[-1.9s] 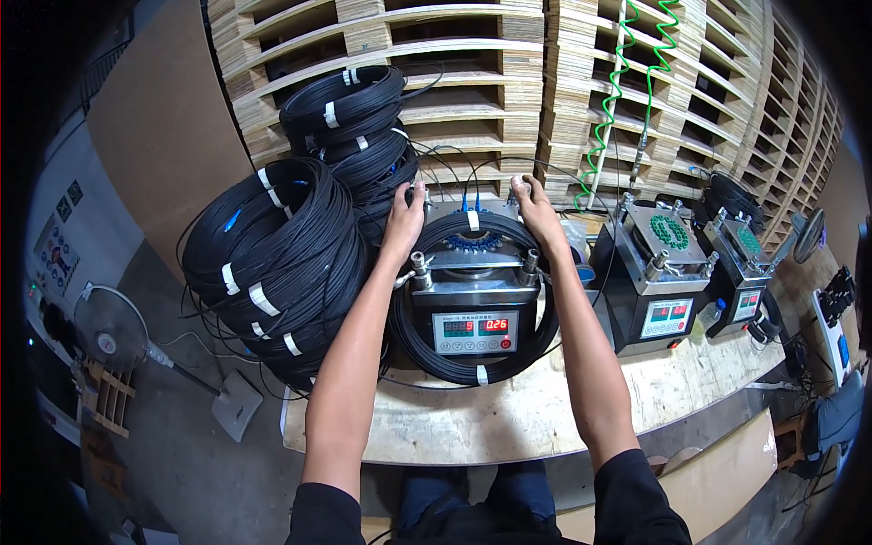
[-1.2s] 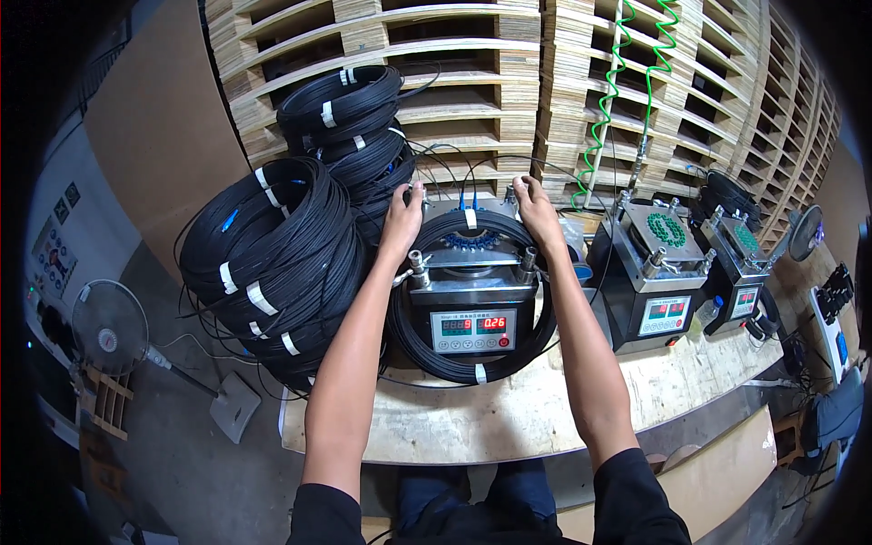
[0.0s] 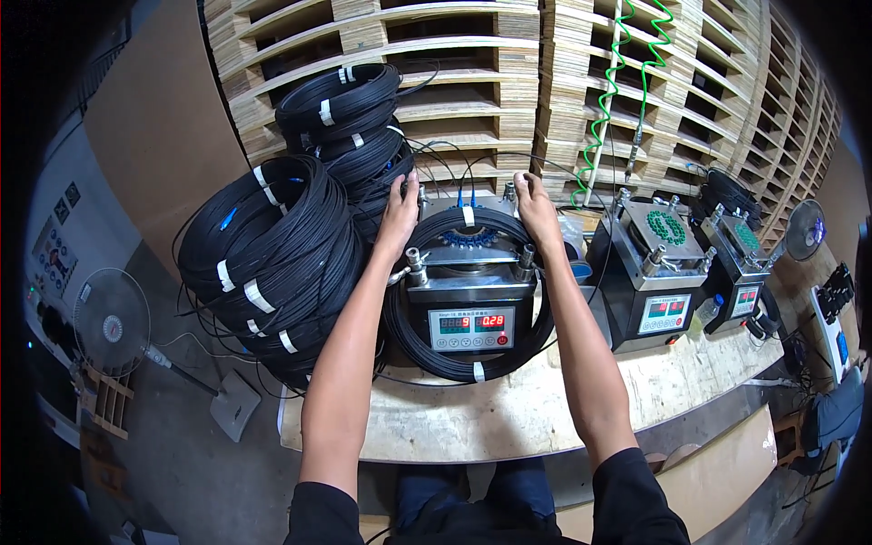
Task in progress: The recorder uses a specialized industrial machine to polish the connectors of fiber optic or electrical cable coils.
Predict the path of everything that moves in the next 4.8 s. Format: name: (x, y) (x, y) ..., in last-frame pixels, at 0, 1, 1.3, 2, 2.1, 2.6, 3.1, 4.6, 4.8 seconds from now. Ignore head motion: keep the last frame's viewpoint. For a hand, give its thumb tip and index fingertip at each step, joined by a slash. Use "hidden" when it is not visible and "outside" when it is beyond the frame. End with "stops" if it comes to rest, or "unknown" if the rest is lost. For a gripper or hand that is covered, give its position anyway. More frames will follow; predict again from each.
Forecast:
left hand: (411, 175)/(400, 179) (420, 178)/(397, 179) (428, 178)/(403, 180) (413, 173)/(398, 178) (414, 173)/(400, 177) (414, 175)/(400, 180) (418, 179)/(407, 181) (427, 188)/(427, 187) (413, 194)/(412, 191)
right hand: (517, 174)/(526, 174) (510, 177)/(516, 177) (515, 174)/(520, 174) (521, 169)/(522, 170) (520, 170)/(523, 170) (517, 171)/(525, 169) (515, 173)/(531, 169) (532, 185)/(528, 176) (508, 171)/(515, 169)

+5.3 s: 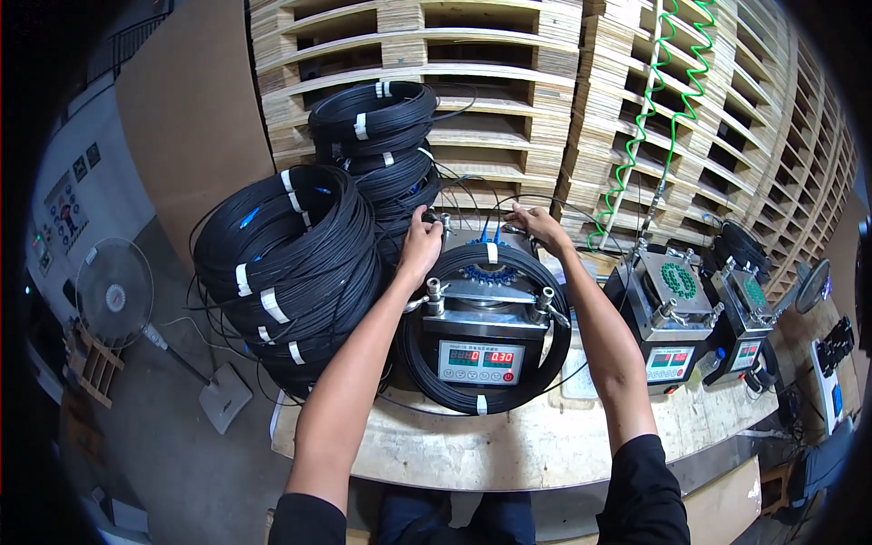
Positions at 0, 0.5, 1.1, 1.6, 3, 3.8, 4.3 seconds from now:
left hand: (437, 223)/(421, 208) (429, 208)/(437, 213) (439, 207)/(443, 214) (435, 201)/(460, 214) (459, 293)/(449, 300) (469, 306)/(444, 248) (468, 306)/(443, 250)
right hand: (509, 205)/(504, 222) (510, 220)/(516, 223) (525, 239)/(528, 232) (525, 235)/(535, 229) (564, 262)/(571, 265) (556, 313)/(560, 318) (509, 302)/(522, 306)

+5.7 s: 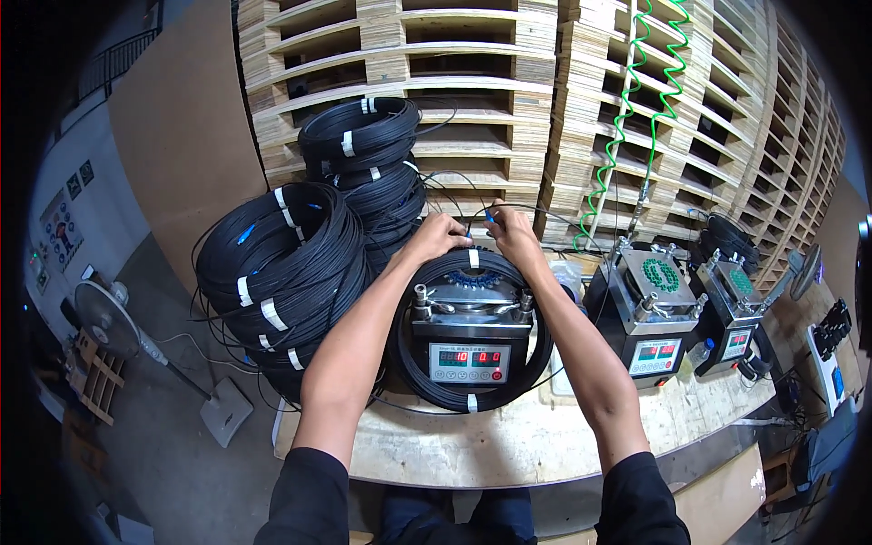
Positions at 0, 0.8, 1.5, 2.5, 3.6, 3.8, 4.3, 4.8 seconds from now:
black cable coil with blue connectors: (473, 330) (473, 331) (471, 333) (472, 330) (456, 444) (447, 487) (456, 467) (458, 465)
left hand: (470, 243)/(466, 236) (476, 230)/(475, 225) (361, 278)/(376, 236) (384, 361)/(378, 322) (357, 471)/(352, 444) (358, 502)/(355, 483) (383, 472)/(380, 458) (376, 483)/(374, 462)
right hand: (488, 222)/(491, 213) (490, 223)/(494, 226) (626, 261)/(621, 252) (554, 315)/(550, 297) (553, 407)/(552, 390) (520, 440)/(519, 438) (519, 426)/(521, 432) (522, 438)/(528, 431)

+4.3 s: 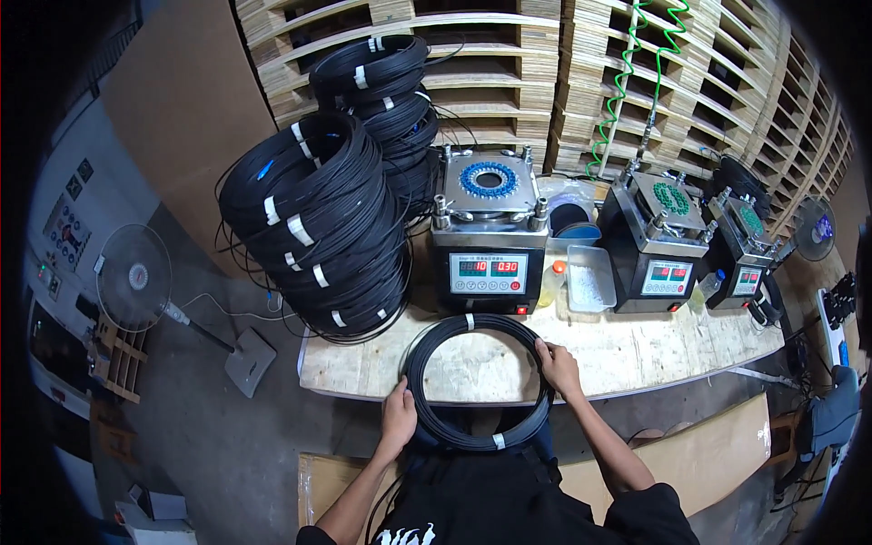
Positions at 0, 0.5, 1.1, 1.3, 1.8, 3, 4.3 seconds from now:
square metal polishing fixture plate: (489, 180) (489, 180) (489, 180) (492, 182) (476, 131) (447, 140) (426, 146)
left hand: (407, 391)/(404, 377) (400, 404)/(398, 383) (455, 187)/(445, 179) (467, 181)/(451, 171) (450, 169)/(448, 158) (432, 176)/(429, 178) (411, 178)/(406, 176)
right hand: (538, 341)/(540, 350) (541, 353)/(547, 348) (540, 171)/(545, 181) (518, 167)/(527, 185) (512, 103)/(513, 115) (452, 99)/(468, 116) (640, 141)/(649, 130)

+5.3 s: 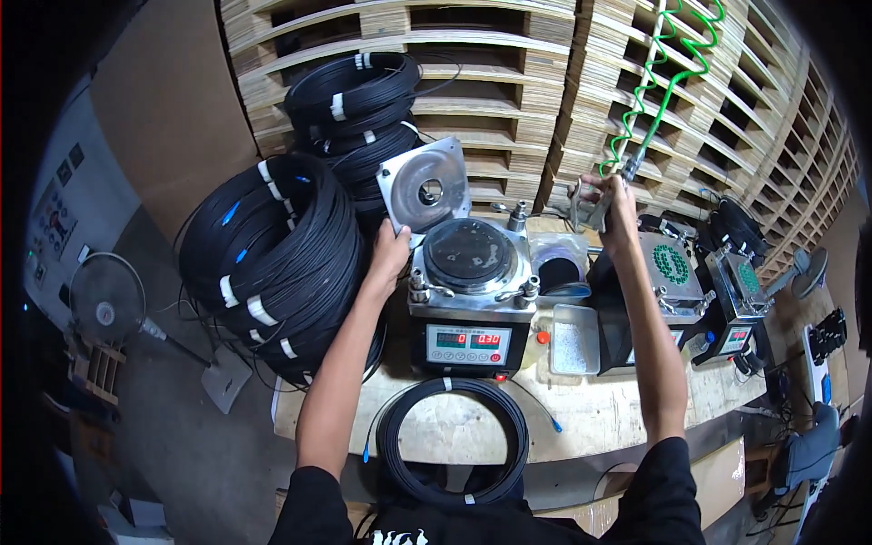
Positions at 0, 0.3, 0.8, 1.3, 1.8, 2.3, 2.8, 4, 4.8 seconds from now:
metal spray gun on green hose: (594, 204) (519, 262) (474, 277) (511, 261) (468, 202) (514, 220) (571, 253) (573, 306) (530, 288)
dark round polishing pad: (469, 252) (469, 252) (469, 252) (469, 252) (469, 252) (469, 252) (469, 252) (472, 250) (454, 207)
left hand: (407, 227)/(407, 222) (403, 221)/(399, 214) (406, 227)/(402, 221) (405, 229)/(406, 223) (407, 229)/(391, 219) (406, 229)/(390, 219) (402, 228)/(398, 224) (473, 279)/(489, 269) (441, 220)/(442, 210)
right hand: (611, 174)/(598, 175) (538, 225)/(539, 209) (502, 249)/(496, 237) (534, 234)/(521, 231) (509, 168)/(493, 167) (529, 191)/(516, 192) (570, 215)/(559, 215) (574, 268)/(563, 260) (516, 256)/(506, 249)

